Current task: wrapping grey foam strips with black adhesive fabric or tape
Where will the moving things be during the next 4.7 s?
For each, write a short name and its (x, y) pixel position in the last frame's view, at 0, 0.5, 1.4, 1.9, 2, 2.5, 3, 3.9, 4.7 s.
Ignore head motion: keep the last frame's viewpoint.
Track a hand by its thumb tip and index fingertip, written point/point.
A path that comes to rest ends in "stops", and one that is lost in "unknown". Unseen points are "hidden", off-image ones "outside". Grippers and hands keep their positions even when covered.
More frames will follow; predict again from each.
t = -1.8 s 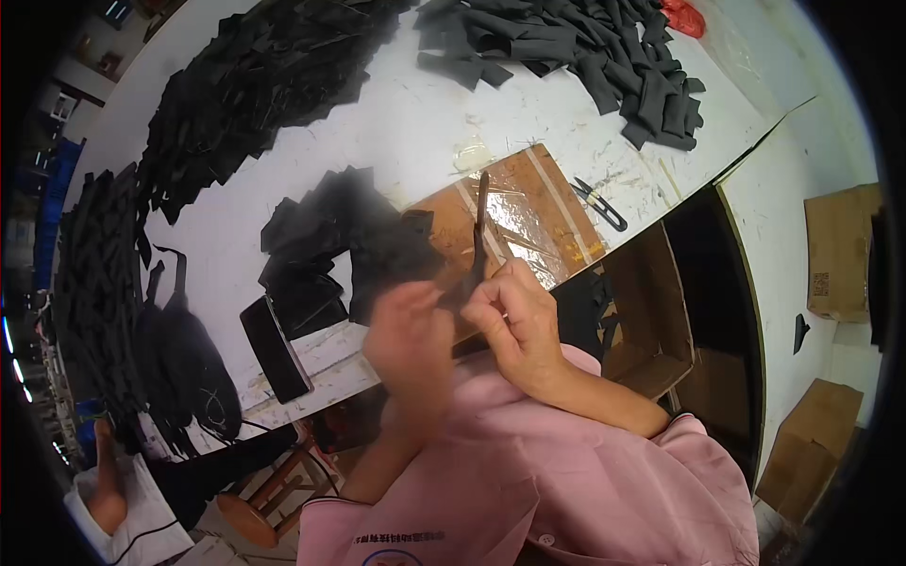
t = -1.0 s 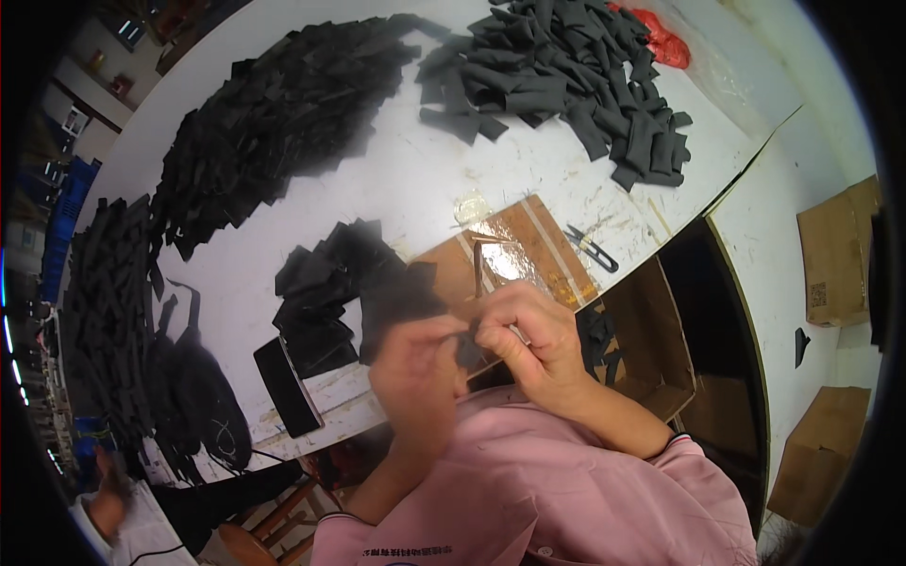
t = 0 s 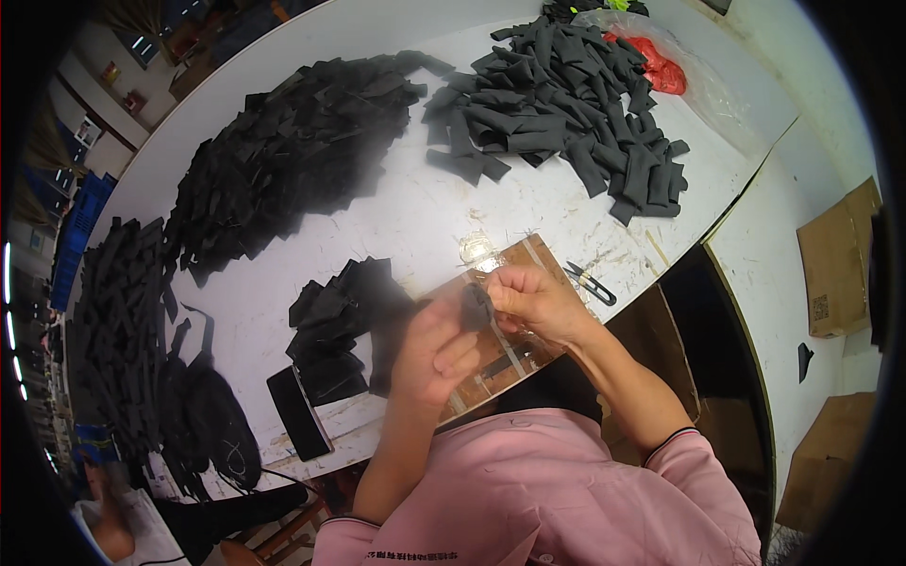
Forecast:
dark grey fabric sleeve: (476, 306) (477, 304) (463, 295) (475, 301) (479, 301) (491, 316) (479, 311) (462, 310) hidden
left hand: (452, 307)/(472, 278) (462, 307)/(453, 282) (467, 304)/(473, 296) (487, 309)/(484, 289) (486, 309)/(483, 283) (485, 318)/(490, 296) (455, 304)/(461, 288) (444, 301)/(444, 293) (437, 346)/(432, 339)
right hand: (488, 292)/(489, 308) (478, 289)/(477, 306) (473, 320)/(492, 315) (482, 322)/(488, 310) (487, 319)/(491, 307) (492, 321)/(495, 313) (485, 321)/(500, 312) (485, 322)/(505, 323) (505, 335)/(499, 352)

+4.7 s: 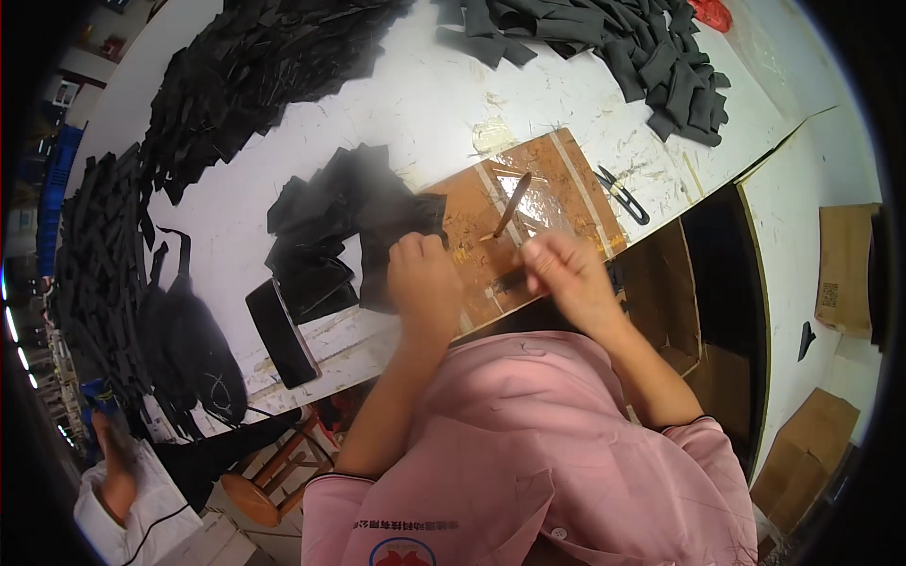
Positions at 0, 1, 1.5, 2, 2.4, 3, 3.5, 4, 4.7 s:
dark grey fabric sleeve: (423, 221) (474, 239) (487, 245) (516, 275) (548, 239) (482, 166) (509, 204) (495, 200) (541, 223)
left hand: (440, 253)/(435, 244) (469, 275)/(464, 269) (457, 274)/(457, 250) (504, 287)/(504, 260) (455, 204)/(526, 174) (446, 145)/(449, 112) (460, 191)/(470, 139) (495, 216)/(496, 184) (534, 220)/(538, 180)
right hand: (528, 245)/(519, 266) (505, 278)/(505, 265) (505, 272)/(506, 285) (534, 272)/(536, 275) (565, 159)/(559, 203) (501, 142)/(512, 178) (509, 193)/(512, 211) (504, 241)/(525, 228) (514, 233)/(513, 220)

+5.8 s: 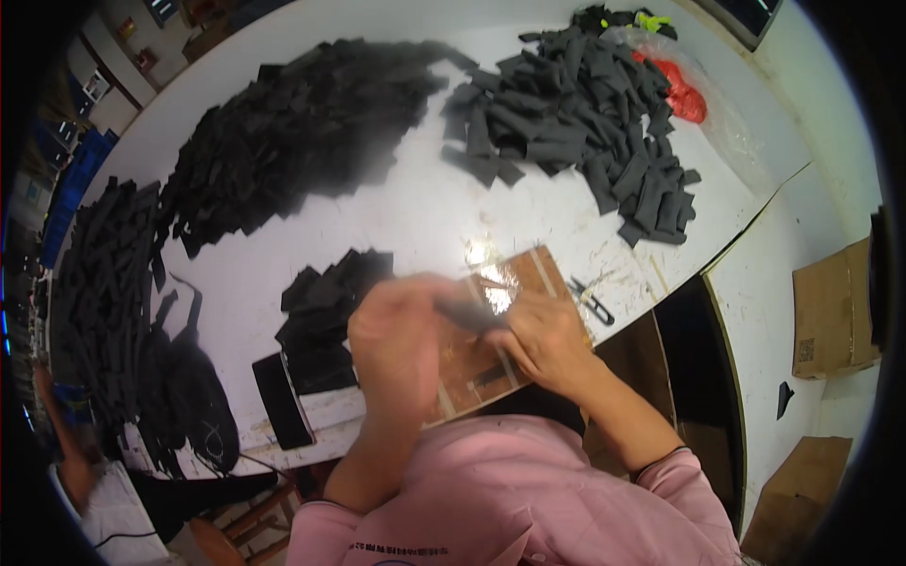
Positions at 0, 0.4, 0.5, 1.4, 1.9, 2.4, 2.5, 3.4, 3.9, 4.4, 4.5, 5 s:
dark grey fabric sleeve: (471, 313) (641, 121) hidden hidden hidden hidden hidden hidden hidden hidden hidden hidden
dark grey fabric sleeve: hidden (421, 332) (413, 332) (494, 359) (494, 357) (493, 353) (472, 383) (461, 357) (481, 379) (493, 335) (487, 320) (474, 315)
left hand: (431, 299)/(445, 297) (422, 371)/(407, 348) (416, 369)/(404, 353) (451, 383)/(454, 378) (455, 391)/(457, 389) (452, 387)/(450, 384) (458, 389)/(456, 387) (453, 391)/(447, 365) (473, 373)/(471, 355) (464, 325)/(516, 268) (459, 309)/(494, 288) (457, 301)/(469, 277)
right hand: (486, 337)/(503, 328) (584, 185)/(554, 205) (565, 248)/(540, 267) (479, 360)/(469, 355) (484, 366)/(473, 357) (470, 396)/(489, 382) (467, 399)/(480, 385) (476, 365)/(476, 377) (495, 369)/(502, 364) (523, 281)/(518, 313) (505, 295)/(502, 318) (497, 288)/(496, 310)

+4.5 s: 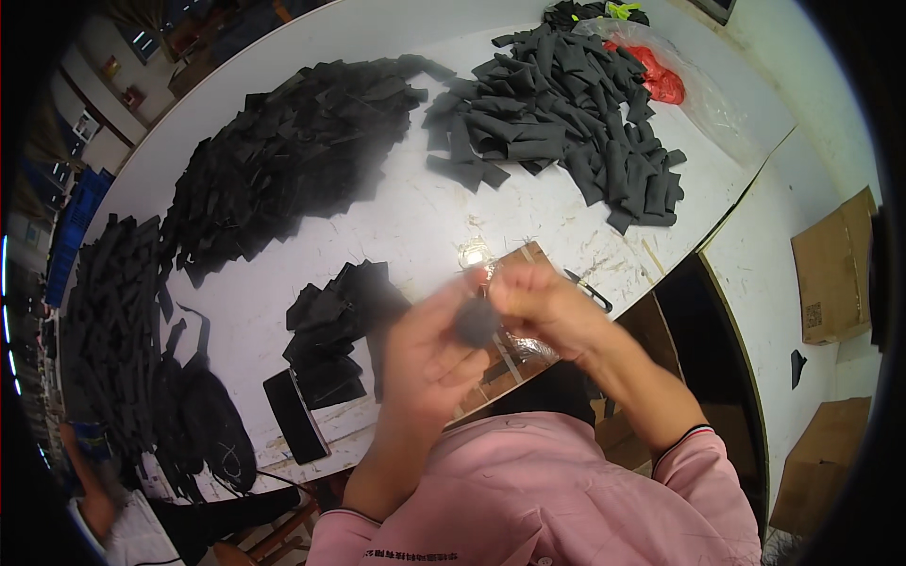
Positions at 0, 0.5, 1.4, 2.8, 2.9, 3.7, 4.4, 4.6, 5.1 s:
dark grey fabric sleeve: (477, 320) (464, 320) (464, 323) hidden hidden (625, 253) stops
dark grey fabric sleeve: hidden hidden hidden (423, 356) (431, 358) (474, 374) (470, 368) (470, 372) (459, 356)
left hand: (446, 311)/(478, 288) (444, 304)/(453, 280) (476, 319)/(478, 305) (414, 367)/(423, 362) (422, 365)/(433, 362) (460, 375)/(464, 377) (454, 377)/(458, 379) (455, 378)/(458, 380) (456, 375)/(451, 371)
right hand: (490, 294)/(491, 316) (482, 288)/(484, 309) (481, 340)/(492, 324) (447, 410)/(453, 392) (450, 405)/(456, 386) (496, 392)/(496, 377) (499, 390)/(494, 377) (489, 398)/(490, 378) (484, 377)/(482, 365)

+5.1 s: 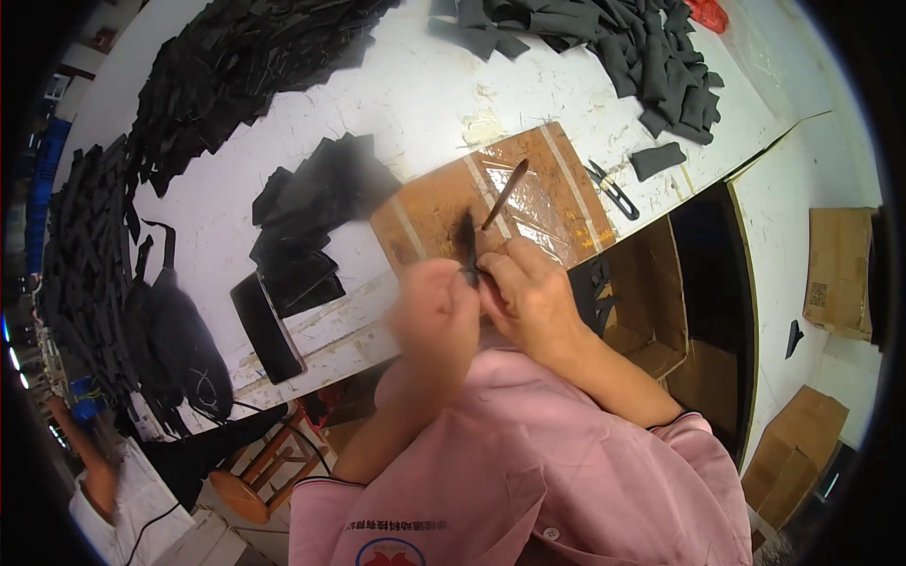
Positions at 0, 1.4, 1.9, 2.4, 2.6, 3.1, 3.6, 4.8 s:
dark grey fabric sleeve: (467, 250) (495, 252) (523, 311) (461, 187) (479, 205) (457, 208) (505, 199) (498, 205)
left hand: (458, 274)/(453, 270) (463, 283)/(463, 268) (477, 263)/(489, 187) (426, 172)/(448, 140) (434, 188)/(459, 161) (473, 220)/(461, 205) (522, 208)/(521, 197) (483, 196)/(484, 184)
right hand: (492, 280)/(492, 264) (519, 275)/(527, 266) (561, 192)/(547, 220) (497, 158)/(496, 187) (493, 182)/(492, 206) (497, 223)/(512, 180) (498, 225)/(501, 217) (485, 235)/(507, 218)

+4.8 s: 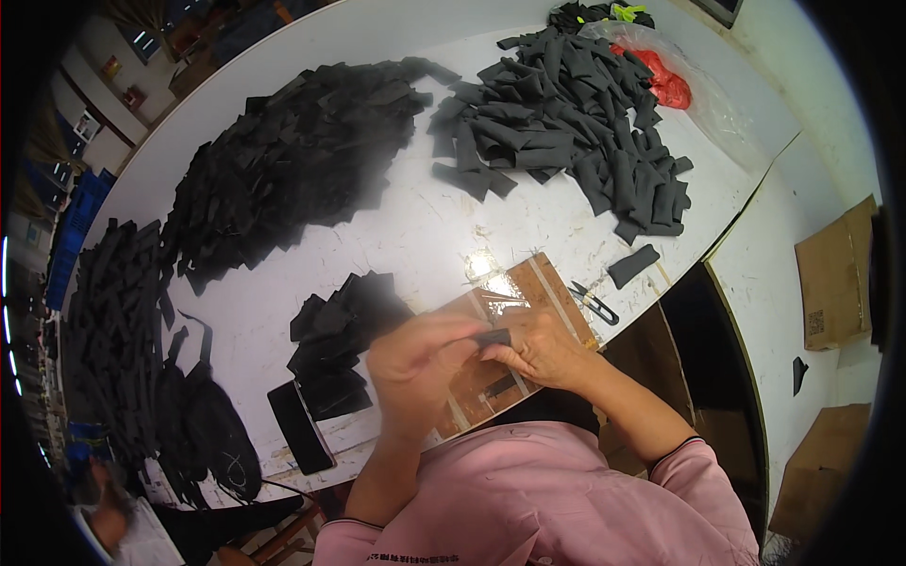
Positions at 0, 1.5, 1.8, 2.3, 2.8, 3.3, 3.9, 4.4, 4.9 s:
dark grey fabric sleeve: hidden (371, 310) (448, 375) (477, 387) (477, 380) (479, 380) (477, 380) (466, 393) (440, 372)
small stack of black fabric pieces: (379, 303) (406, 307) stops
left hand: (476, 339)/(476, 331) (371, 319)/(371, 326) (439, 386)/(452, 386) (473, 400)/(468, 401) (472, 399)/(467, 395) (457, 398)/(459, 394) (474, 405)/(468, 402) (450, 395)/(449, 387) (429, 397)/(429, 388)
right hand: (483, 359)/(500, 344) (466, 406)/(468, 400) (452, 389)/(455, 372) (484, 393)/(493, 387) (496, 396)/(494, 385) (495, 401)/(497, 391) (497, 396)/(494, 385) (480, 413)/(490, 404) (474, 406)/(474, 392)

